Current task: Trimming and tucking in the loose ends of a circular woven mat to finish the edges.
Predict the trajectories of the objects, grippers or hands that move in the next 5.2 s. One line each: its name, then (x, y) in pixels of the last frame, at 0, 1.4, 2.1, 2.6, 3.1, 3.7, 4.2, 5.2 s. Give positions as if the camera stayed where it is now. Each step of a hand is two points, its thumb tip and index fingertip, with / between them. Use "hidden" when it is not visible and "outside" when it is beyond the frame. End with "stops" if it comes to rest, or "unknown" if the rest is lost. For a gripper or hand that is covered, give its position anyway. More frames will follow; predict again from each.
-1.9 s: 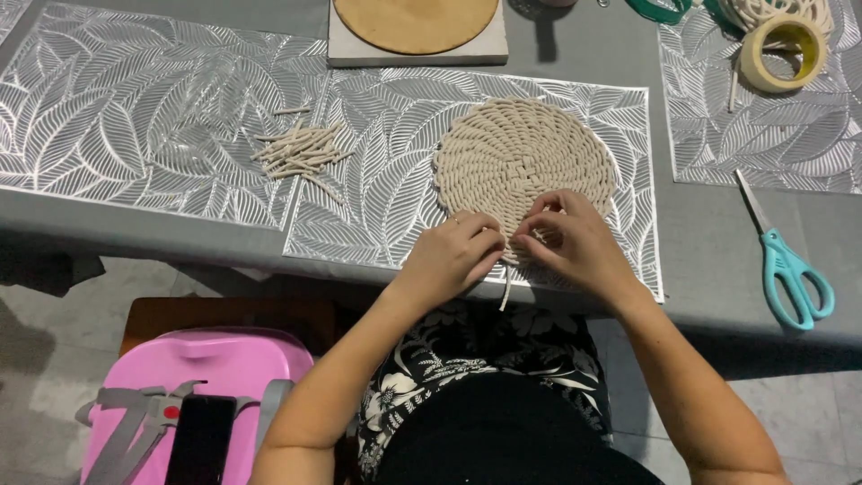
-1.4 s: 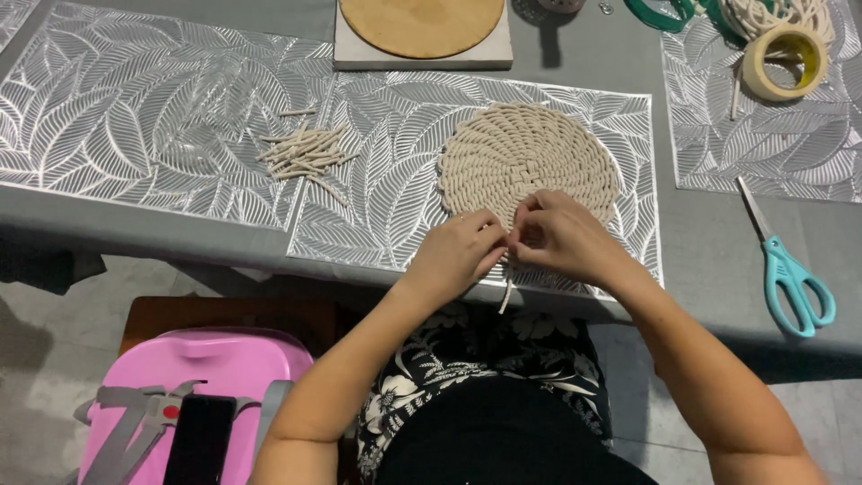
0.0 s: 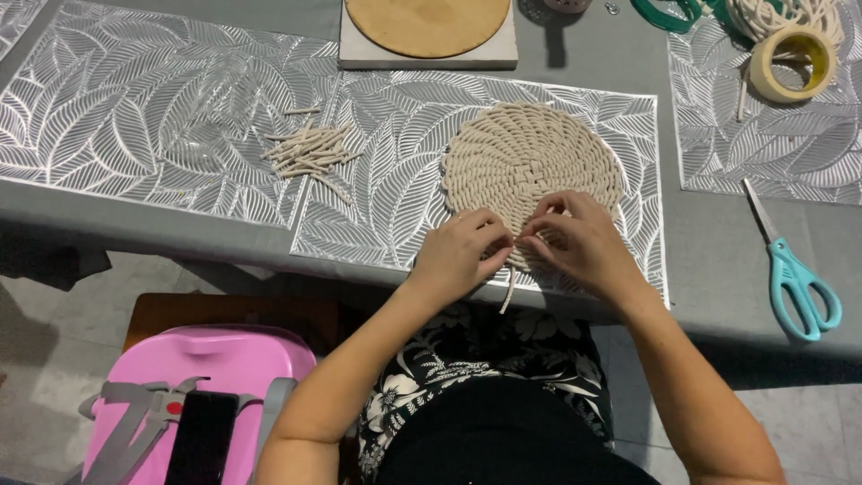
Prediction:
teal-handled scissors: (785, 265) (785, 265) (785, 265) (783, 262) (793, 250) (569, 346) (539, 324) (775, 261)
left hand: (511, 254)/(505, 243) (508, 233)/(520, 223) (486, 274)/(485, 257) (501, 294)/(498, 293) (485, 292)/(475, 289) (495, 298)/(498, 300) (494, 300)/(500, 295) (419, 199)/(419, 193)
right hand: (527, 243)/(529, 236) (526, 256)/(531, 246) (514, 289)/(502, 240) (801, 293)/(797, 275) (800, 294)/(821, 250) (558, 363)/(560, 375) (530, 333)/(527, 345) (784, 298)/(787, 254)

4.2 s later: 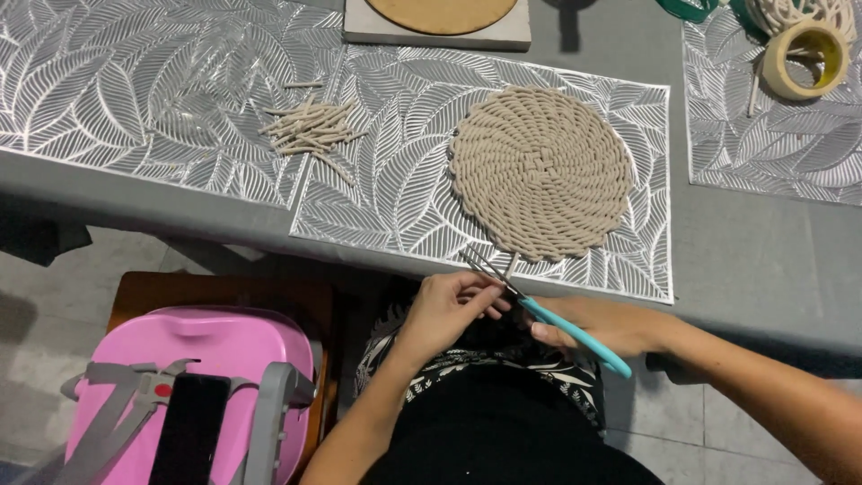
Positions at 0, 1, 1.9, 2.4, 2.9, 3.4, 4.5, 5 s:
teal-handled scissors: (545, 315) (774, 259) (777, 267) stops
left hand: (499, 290)/(504, 285) (424, 183)/(424, 177) (497, 239)/(494, 229) (503, 233)/(500, 217) (497, 248)/(490, 233) (496, 233)/(502, 218) (505, 237)/(497, 226) (493, 237)/(491, 229)
right hand: (534, 325)/(529, 336) (779, 296)/(786, 253) (512, 252)/(517, 245) (507, 250)/(514, 242) (506, 253)/(517, 245) (512, 240)/(515, 235) (524, 231)/(526, 220) (503, 244)/(513, 234)

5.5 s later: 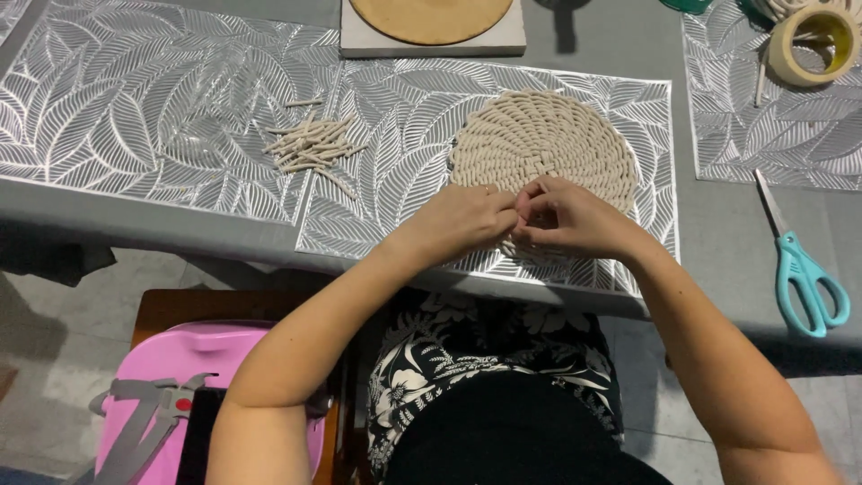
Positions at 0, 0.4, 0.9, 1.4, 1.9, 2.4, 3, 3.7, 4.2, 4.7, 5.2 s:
left hand: (504, 227)/(505, 218) (504, 228)/(504, 219) (513, 235)/(506, 220) (505, 240)/(500, 227) (503, 237)/(493, 228) (508, 215)/(503, 214) (502, 220)/(502, 222) (473, 215)/(476, 205) (504, 273)/(509, 207) (552, 231)/(528, 162) (531, 145)/(516, 105)
right hand: (517, 243)/(524, 237) (518, 235)/(519, 227) (518, 248)/(523, 234) (516, 234)/(522, 228) (513, 241)/(520, 231) (519, 234)/(522, 226) (524, 244)/(518, 218) (564, 201)/(568, 191) (550, 249)/(554, 192) (538, 229)/(547, 161) (553, 143)/(568, 98)

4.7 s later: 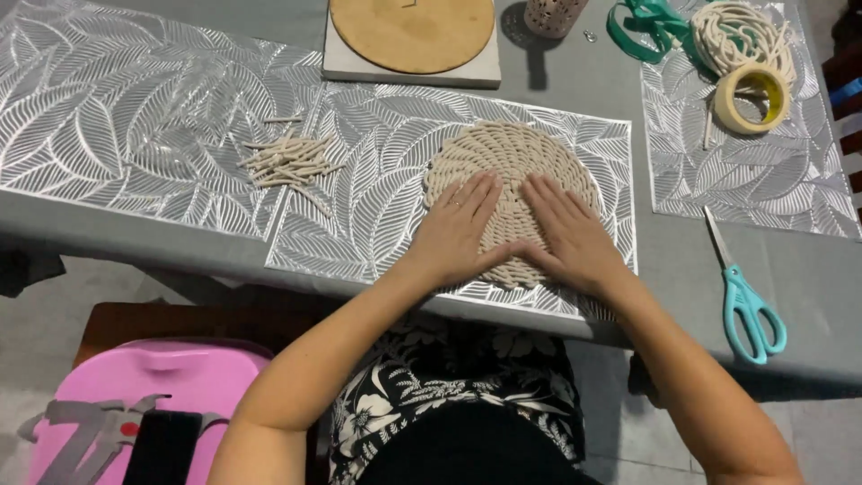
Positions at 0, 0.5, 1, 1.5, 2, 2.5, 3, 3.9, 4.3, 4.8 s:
round beige woven rope mat: (510, 201) (513, 200) (506, 199) (544, 167) (519, 201) (519, 206) (522, 203) (519, 211) stops
left hand: (522, 254)/(501, 187) (505, 171)/(492, 133) (446, 221)/(461, 198) (383, 158)/(429, 149) (528, 227)/(519, 179) (530, 187)/(525, 144) (493, 238)/(472, 171) (535, 134)/(535, 127) (509, 163)/(514, 137) (510, 154)/(518, 145)
right hand: (509, 252)/(519, 187) (525, 171)/(540, 129) (523, 185)/(551, 155) (555, 223)/(541, 198) (521, 218)/(525, 170) (529, 172)/(520, 134) (553, 237)/(575, 175) (544, 140)/(546, 139) (557, 132)/(543, 138) (590, 123)/(567, 115)

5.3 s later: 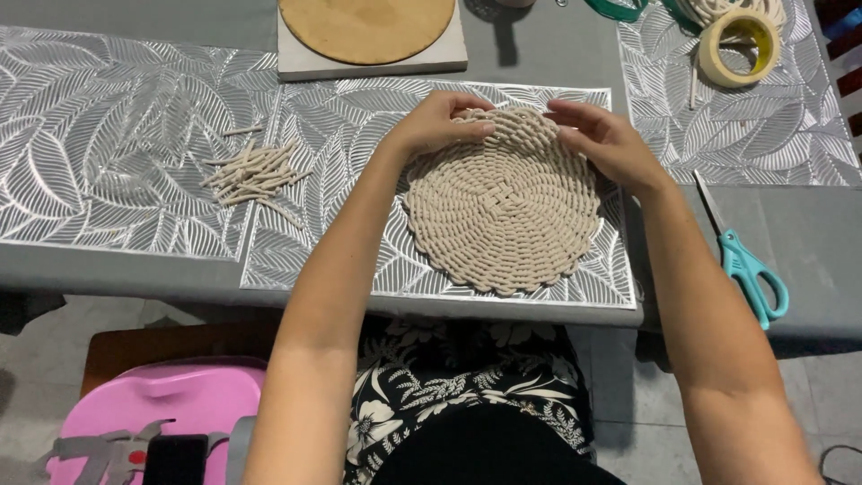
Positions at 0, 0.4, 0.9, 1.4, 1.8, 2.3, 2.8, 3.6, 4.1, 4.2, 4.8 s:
round beige woven rope mat: (502, 199) (504, 201) (506, 201) (509, 203) (510, 202) (506, 200) (505, 192) (558, 100) (476, 169) stops
left hand: (495, 131)/(497, 111) (516, 134)/(515, 126) (519, 136)/(519, 127) (539, 142)/(504, 129) (539, 141)/(528, 137) (518, 153)/(513, 130) (509, 137)/(511, 118) (529, 84)/(539, 77) (437, 245)/(464, 232) (438, 261)/(466, 235) (464, 260)/(488, 219)
right hand: (558, 136)/(547, 104) (546, 143)/(541, 117) (548, 124)/(545, 119) (546, 119)/(545, 119) (548, 111)/(548, 117) (553, 161)/(550, 132) (563, 137)/(551, 73) (588, 108)/(603, 94) (537, 245)/(515, 233) (506, 252)/(500, 241) (497, 249)/(498, 252)

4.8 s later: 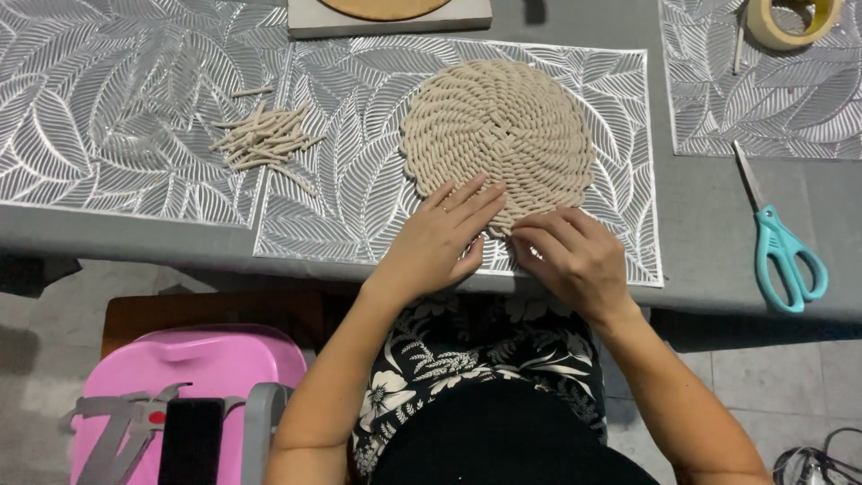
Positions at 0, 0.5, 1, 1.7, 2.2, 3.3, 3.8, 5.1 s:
left hand: (482, 242)/(509, 199) (484, 244)/(510, 201) (519, 230)/(516, 218) (496, 237)/(488, 224) (501, 240)/(497, 224) (506, 243)/(495, 228) (497, 240)/(504, 223) (492, 239)/(490, 232)
right hand: (517, 231)/(519, 235) (552, 245)/(551, 246) (552, 241)/(554, 236) (535, 244)/(539, 240) (521, 245)/(526, 239) (514, 241)/(522, 232) (511, 232)/(517, 226) (500, 228)/(508, 222)

